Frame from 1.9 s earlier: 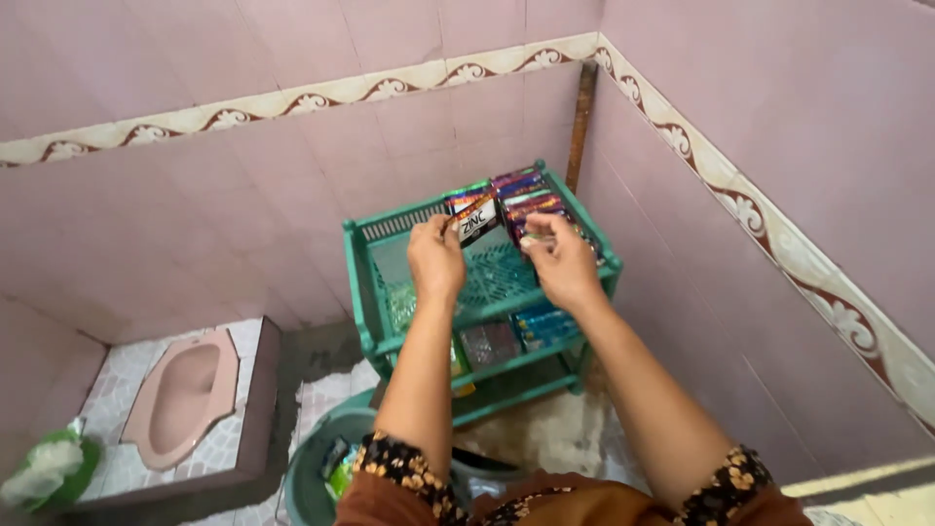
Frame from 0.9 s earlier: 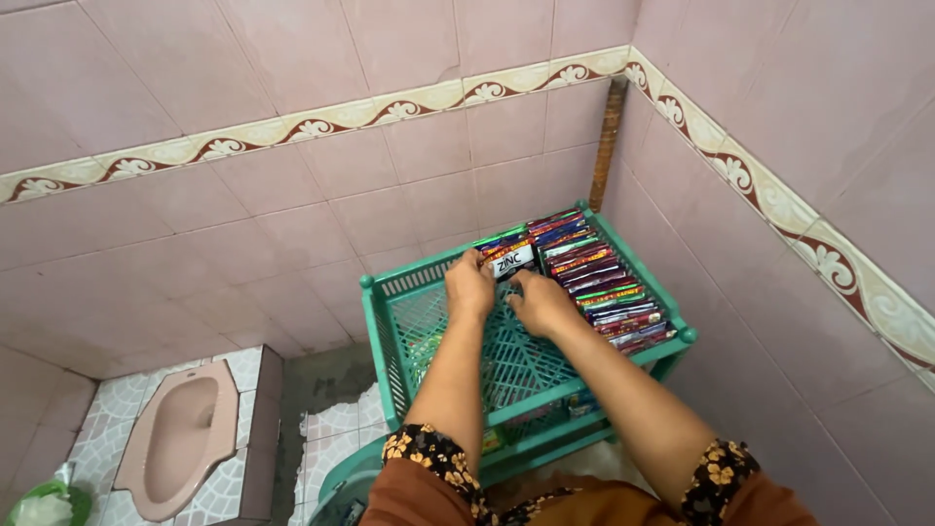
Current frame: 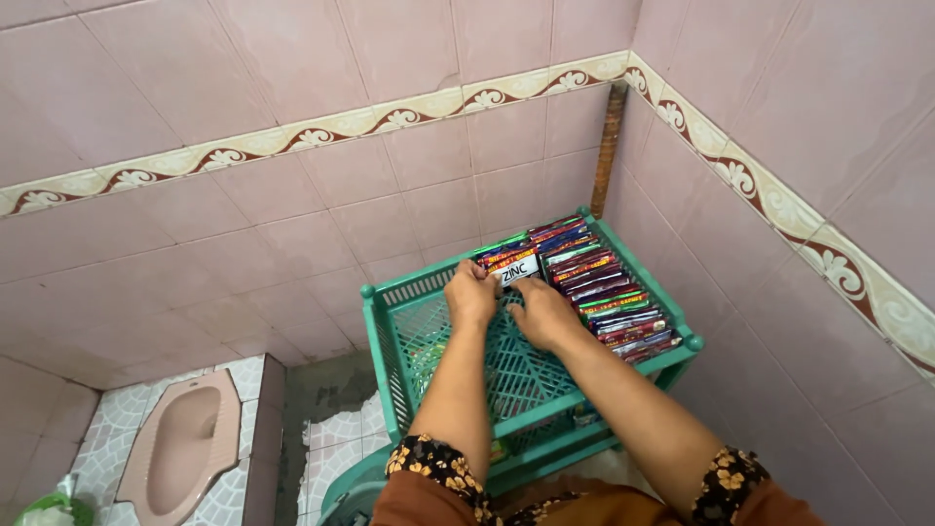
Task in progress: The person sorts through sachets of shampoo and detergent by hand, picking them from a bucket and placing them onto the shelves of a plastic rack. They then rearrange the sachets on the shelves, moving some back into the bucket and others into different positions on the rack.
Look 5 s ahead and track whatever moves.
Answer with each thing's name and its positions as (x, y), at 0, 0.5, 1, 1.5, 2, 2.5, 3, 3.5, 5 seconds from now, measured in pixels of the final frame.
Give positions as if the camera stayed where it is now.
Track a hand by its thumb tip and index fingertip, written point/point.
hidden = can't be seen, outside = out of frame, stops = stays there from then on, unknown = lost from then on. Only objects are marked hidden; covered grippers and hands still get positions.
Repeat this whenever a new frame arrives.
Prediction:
left hand: (495, 274)/(481, 279) (502, 278)/(491, 272) (512, 272)/(489, 257) (506, 267)/(497, 269) (529, 341)/(534, 327) outside outside outside outside
right hand: (511, 308)/(512, 283) (509, 319)/(507, 289) (511, 312)/(516, 271) (515, 309)/(517, 288) (542, 384)/(539, 346) outside outside outside outside

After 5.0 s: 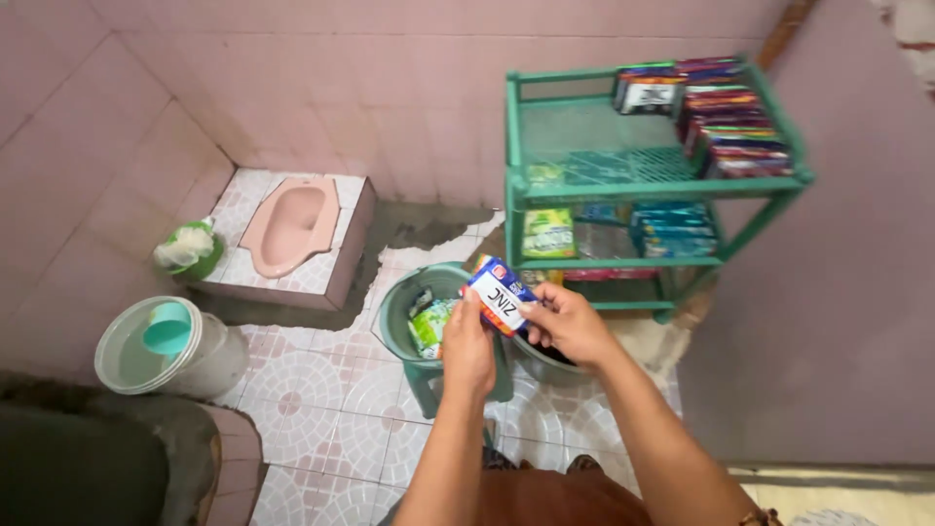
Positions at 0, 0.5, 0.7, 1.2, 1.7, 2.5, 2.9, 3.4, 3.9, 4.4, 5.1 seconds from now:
blue and white Zinc shampoo sachet: (501, 297) (655, 347) (680, 292) (698, 123) (646, 82) (636, 105) (636, 102) (632, 98) (617, 98) (628, 107) (636, 97)
left hand: (467, 292)/(491, 291) (660, 302)/(622, 319) (678, 304)/(653, 295) (680, 124)/(668, 110) (623, 95)/(615, 86) (616, 128)/(607, 114) (619, 128)/(605, 117) (619, 123)/(601, 117) (610, 119)/(589, 113) (606, 129)/(588, 116) (616, 128)/(600, 119)
right hand: (523, 309)/(524, 312) (659, 303)/(648, 296) (695, 271)/(689, 268) (716, 114)/(714, 103) (668, 70)/(669, 64) (659, 97)/(660, 89) (662, 94)/(661, 89) (653, 89)/(652, 74) (632, 90)/(631, 66) (686, 63)/(687, 47) (667, 82)/(666, 69)

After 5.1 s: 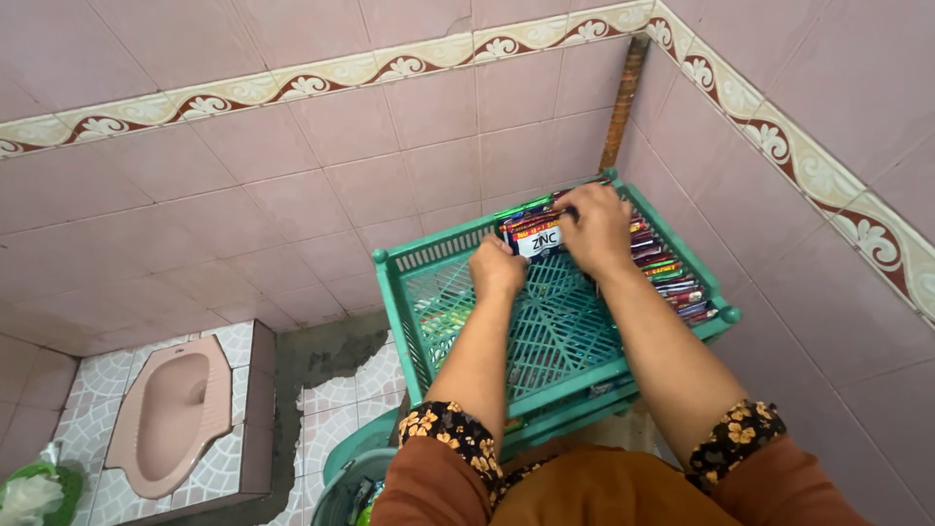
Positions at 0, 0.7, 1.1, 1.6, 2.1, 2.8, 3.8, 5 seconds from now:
blue and white Zinc shampoo sachet: (538, 238) (525, 242) (522, 237) (518, 234) (524, 234) (546, 230) (554, 269) (554, 269)
left hand: (524, 260)/(505, 254) (525, 251)/(495, 235) (524, 241)/(500, 234) (522, 243)/(507, 234) (516, 236)/(501, 231) (487, 208)/(531, 217) (561, 512)/(579, 487) outside
right hand: (564, 217)/(559, 206) (549, 248)/(527, 203) (538, 239)/(518, 201) (536, 240)/(518, 200) (543, 229)/(527, 195) (537, 284)/(538, 253) outside outside

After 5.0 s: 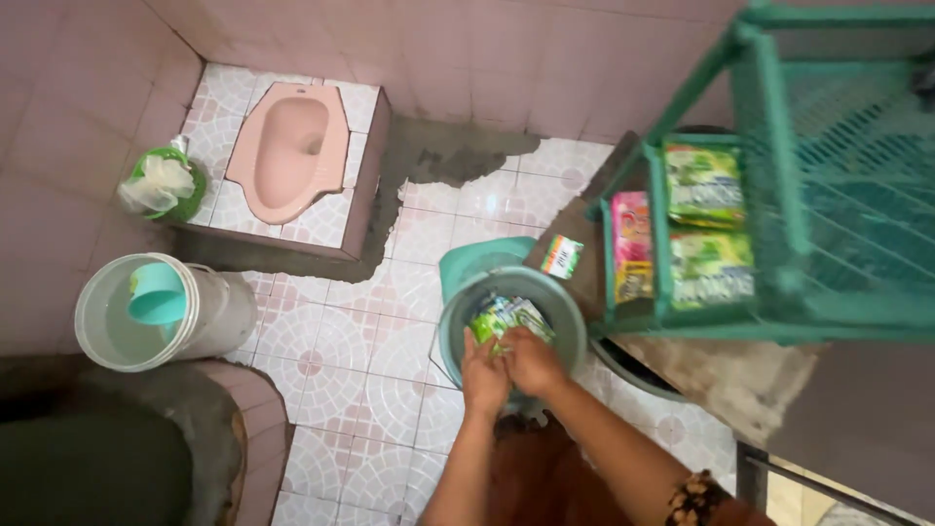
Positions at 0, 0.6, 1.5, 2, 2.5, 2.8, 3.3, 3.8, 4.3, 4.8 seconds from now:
blue and white Zinc shampoo sachet: hidden hidden (627, 390) (827, 433) (922, 448) outside outside (894, 68) (873, 69) (867, 74)
green Ekonomi detergent pouch: (489, 327) (506, 347) (496, 332) (496, 332) (496, 332) (496, 332) hidden hidden hidden hidden
left hand: (499, 355)/(491, 336) (499, 363)/(486, 334) (625, 378)/(627, 368) (826, 423)/(836, 395) outside outside outside/(928, 77) (839, 74)/(830, 51) (833, 83)/(816, 63) (829, 83)/(819, 65)
right hand: (508, 355)/(503, 345) (516, 355)/(516, 343) (639, 368)/(638, 375) outside outside outside outside outside (925, 59)/(930, 46) (921, 64)/(927, 49)

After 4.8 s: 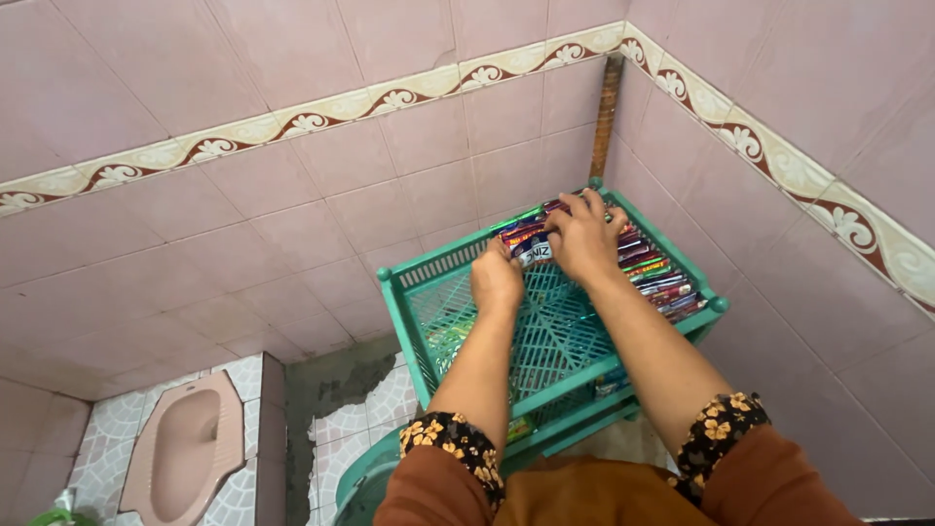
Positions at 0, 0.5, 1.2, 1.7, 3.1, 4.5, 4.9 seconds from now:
blue and white Zinc shampoo sachet: (533, 250) (532, 248) (539, 243) (535, 245) (536, 241) (554, 270) (554, 270)
left hand: (518, 261)/(505, 253) (526, 263)/(503, 254) (522, 266)/(509, 257) (523, 261)/(512, 252) (529, 261)/(499, 253) outside outside
right hand: (555, 236)/(551, 228) (551, 230)/(549, 221) (534, 281)/(555, 244) (526, 284)/(555, 238) (530, 294)/(547, 250) outside outside

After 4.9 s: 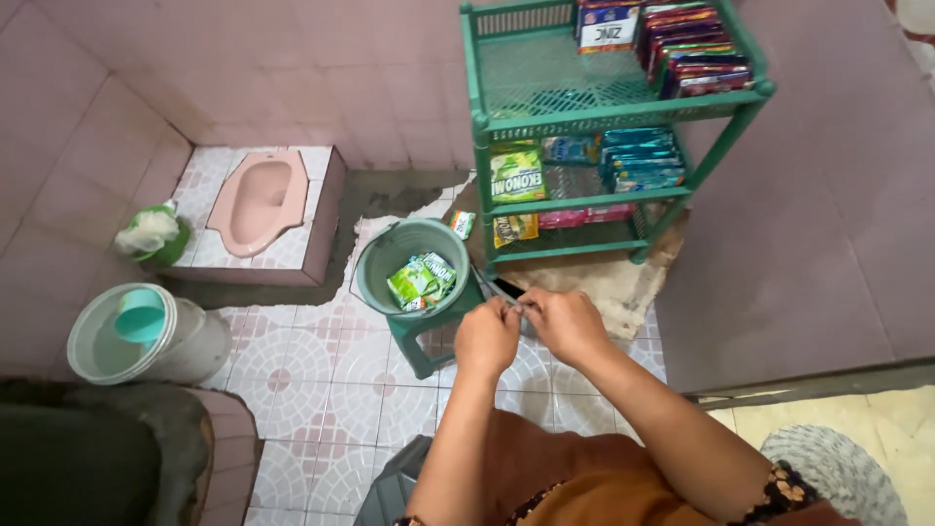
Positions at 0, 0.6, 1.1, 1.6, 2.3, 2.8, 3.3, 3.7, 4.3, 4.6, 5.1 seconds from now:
green Ekonomi detergent pouch: (412, 279) (412, 279) (412, 279) (408, 288) (396, 264) (531, 274) (712, 304) (729, 325) (717, 324) (730, 335) (791, 357)
left hand: (514, 310)/(506, 317) (420, 306)/(421, 303) (406, 315)/(429, 330) (425, 317)/(416, 305) (410, 277)/(403, 252) (509, 262)/(536, 262) (677, 276)/(694, 249) (708, 277)/(744, 271) (690, 278)/(705, 285) (690, 289)/(722, 289) (771, 314)/(804, 312)
right hand: (525, 311)/(522, 300) (461, 288)/(460, 283) (436, 304)/(437, 296) (442, 304)/(445, 301) (404, 267)/(404, 260) (549, 231)/(549, 238) (786, 245)/(765, 256) (770, 294)/(772, 236) (753, 289)/(728, 302) (776, 302)/(765, 321) (842, 328)/(833, 291)

